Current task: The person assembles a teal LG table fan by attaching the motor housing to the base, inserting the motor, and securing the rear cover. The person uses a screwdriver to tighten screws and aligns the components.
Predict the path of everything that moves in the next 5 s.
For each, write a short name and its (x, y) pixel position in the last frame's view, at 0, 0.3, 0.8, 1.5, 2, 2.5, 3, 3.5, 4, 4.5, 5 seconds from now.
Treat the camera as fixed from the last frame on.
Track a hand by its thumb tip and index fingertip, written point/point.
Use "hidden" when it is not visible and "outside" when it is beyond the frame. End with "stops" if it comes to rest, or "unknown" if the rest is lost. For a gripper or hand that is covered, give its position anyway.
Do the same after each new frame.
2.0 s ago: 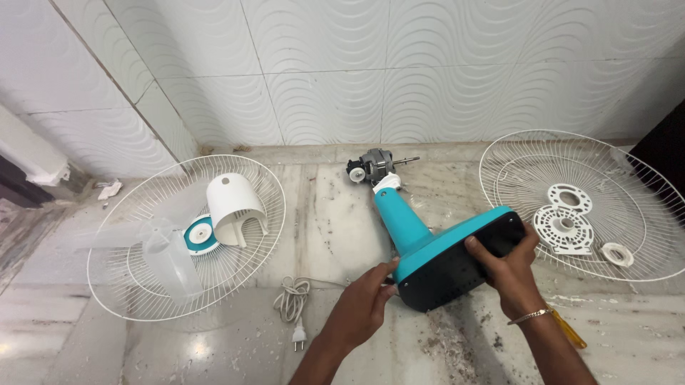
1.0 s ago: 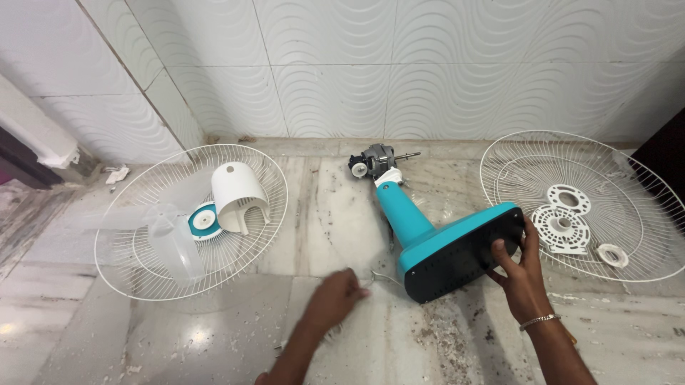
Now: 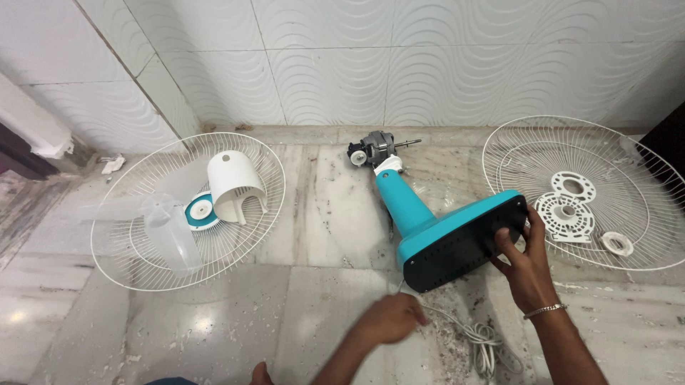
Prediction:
teal table fan body with motor: (408, 211) (410, 211) (408, 209) (417, 233) (423, 239) (416, 232) (427, 222) (426, 215) stops
left hand: (411, 319)/(421, 323) (364, 244)/(365, 246) (421, 174)/(367, 174) (399, 200)/(359, 213) (360, 210)/(354, 226) (357, 172)/(314, 150) (356, 182)/(318, 171) (352, 189)/(325, 196) (350, 196)/(306, 189) (346, 224)/(300, 209) (345, 238)/(298, 212)
right hand: (501, 227)/(526, 204) (482, 230)/(527, 199) (436, 232)/(528, 201) (445, 268)/(500, 173) (457, 262)/(498, 171) (444, 239)/(492, 175) (459, 237)/(499, 174) (471, 225)/(520, 171) (487, 226)/(522, 195) (499, 226)/(524, 211) (494, 228)/(519, 212)

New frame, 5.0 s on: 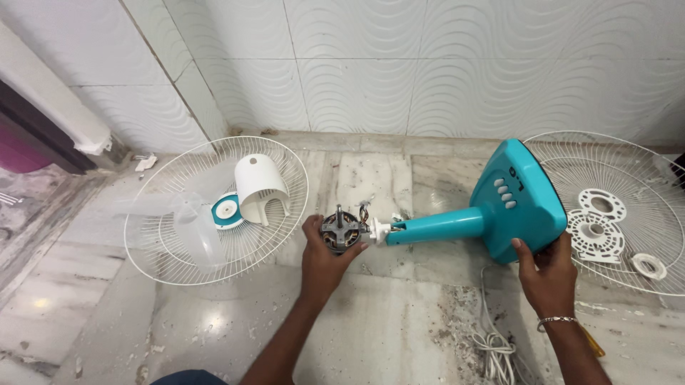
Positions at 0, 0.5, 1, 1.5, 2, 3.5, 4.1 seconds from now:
left hand: (364, 243)/(318, 215) (360, 261)/(324, 215) (367, 255)/(334, 210) (361, 245)/(330, 209) (366, 251)/(329, 204) (368, 250)/(335, 206) (367, 243)/(328, 198)
right hand: (516, 242)/(543, 227) (506, 247)/(536, 235) (513, 247)/(545, 241) (519, 259)/(540, 240) (539, 259)/(622, 229) (537, 261)/(599, 234) (535, 259)/(591, 230)

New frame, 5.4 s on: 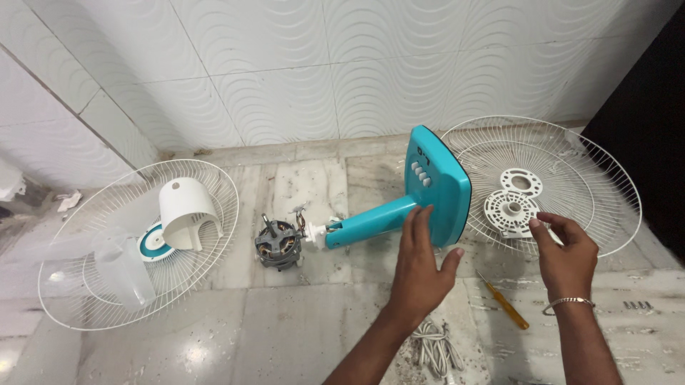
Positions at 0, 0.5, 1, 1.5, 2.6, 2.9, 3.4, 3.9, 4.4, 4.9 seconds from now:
white plastic motor cover: (188, 212) (188, 212) (188, 212) (188, 212) (188, 212) (188, 212) (188, 212) (178, 207) (181, 206) (174, 206)
left hand: (460, 250)/(428, 206) (440, 252)/(416, 216) (413, 253)/(404, 257) (420, 255)/(412, 270) (223, 264)/(208, 241) (185, 243)/(165, 228) (174, 231)/(129, 206) (193, 230)/(161, 209) (187, 228)/(148, 208) (188, 224)/(150, 203)
right hand: (532, 222)/(539, 216) (532, 222)/(538, 217) (539, 222)/(546, 215) (559, 222)/(565, 216) (387, 254)/(391, 230) (353, 251)/(359, 227) (342, 253)/(347, 219) (346, 253)/(345, 223) (355, 264)/(344, 221) (355, 259)/(358, 230)

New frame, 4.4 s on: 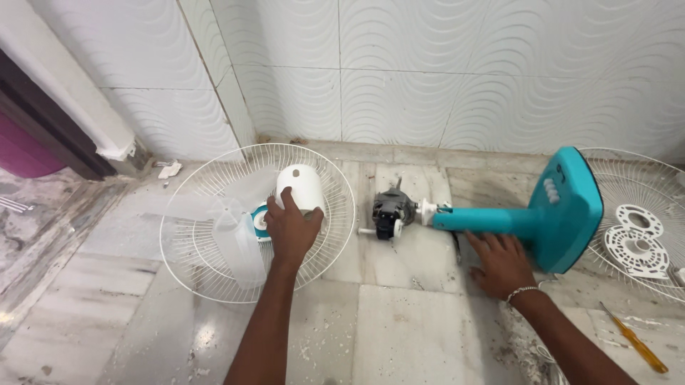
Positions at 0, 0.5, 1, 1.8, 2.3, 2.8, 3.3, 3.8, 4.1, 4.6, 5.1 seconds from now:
teal table fan body with motor: (492, 220) (492, 220) (492, 220) (495, 219) (495, 220) (497, 221) (500, 223) (498, 214) (504, 217) (510, 229) (511, 230)
white plastic motor cover: (301, 190) (296, 190) (318, 173) (345, 194) (340, 187) (338, 182) (338, 184) (337, 185) (335, 187) (339, 192) (343, 195)
left hand: (318, 212)/(286, 187) (323, 209)/(288, 183) (332, 184)/(286, 170) (328, 196)/(343, 193) (316, 187)/(336, 184) (313, 180)/(336, 179) (313, 181)/(334, 181) (311, 185)/(332, 182) (311, 186)/(333, 185) (315, 189)/(335, 191) (319, 192)/(338, 193)
right hand: (473, 273)/(468, 228) (471, 267)/(474, 240) (472, 259)/(478, 227) (468, 232)/(475, 206) (394, 186)/(416, 194) (383, 193)/(405, 182) (385, 196)/(396, 190) (393, 210)/(402, 178) (396, 232)/(404, 193) (415, 263)/(411, 243) (423, 262)/(421, 255)

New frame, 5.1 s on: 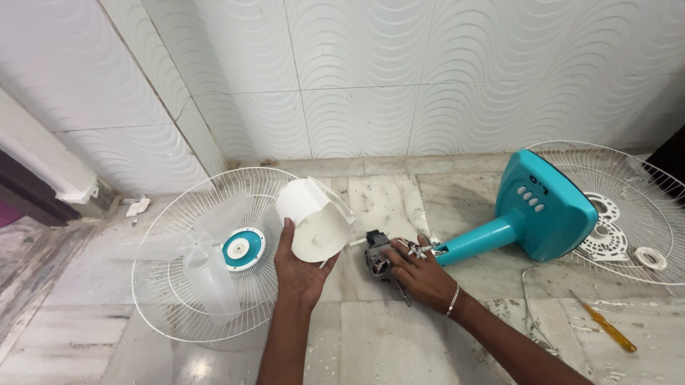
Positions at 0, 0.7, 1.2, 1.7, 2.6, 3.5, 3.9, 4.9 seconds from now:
teal table fan body with motor: (482, 237) (479, 238) (480, 237) (476, 229) (473, 222) stops
white plastic motor cover: (314, 219) (317, 228) (324, 228) (324, 229) (323, 228) (314, 230) (317, 226) (311, 256)
left hand: (285, 223)/(307, 219) (300, 231)/(317, 226) (304, 235)/(319, 228) (303, 236)/(319, 229) (301, 235)/(318, 226) (321, 250)/(280, 225) (315, 258)/(285, 212) (308, 264)/(279, 241)
right hand: (400, 277)/(398, 271) (421, 297)/(416, 286) (457, 235)/(455, 248) (440, 230)/(446, 241) (452, 228)/(443, 230) (389, 277)/(386, 287) (397, 282)/(389, 285) (406, 287)/(405, 297)

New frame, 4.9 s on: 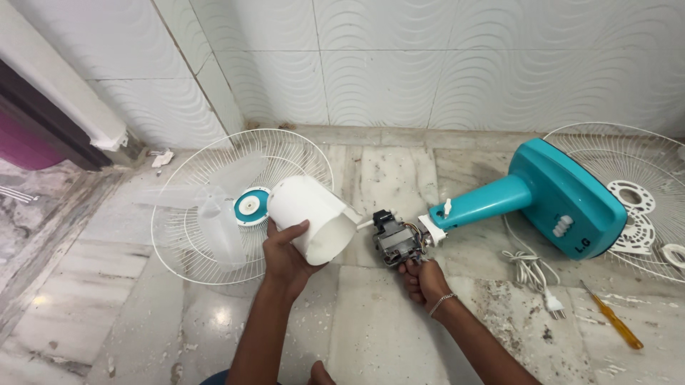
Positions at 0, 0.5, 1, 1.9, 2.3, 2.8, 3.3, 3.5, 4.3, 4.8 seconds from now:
white plastic motor cover: (312, 218) (308, 209) (339, 205) (386, 223) (386, 225) (383, 219) (386, 220) (386, 221) (393, 226) (396, 226)
left hand: (306, 224)/(283, 202) (313, 215)/(264, 220) (359, 218)/(293, 212) (403, 243)/(338, 212) (394, 244)/(337, 217) (386, 242)/(335, 212) (399, 241)/(337, 214) (398, 240)/(338, 215) (402, 245)/(350, 216) (398, 246)/(352, 216)
right hand: (409, 260)/(406, 270) (416, 255)/(414, 265) (421, 260)/(420, 272) (414, 260)/(412, 273) (412, 260)/(409, 272) (414, 262)/(412, 273) (412, 261)/(408, 272) stops

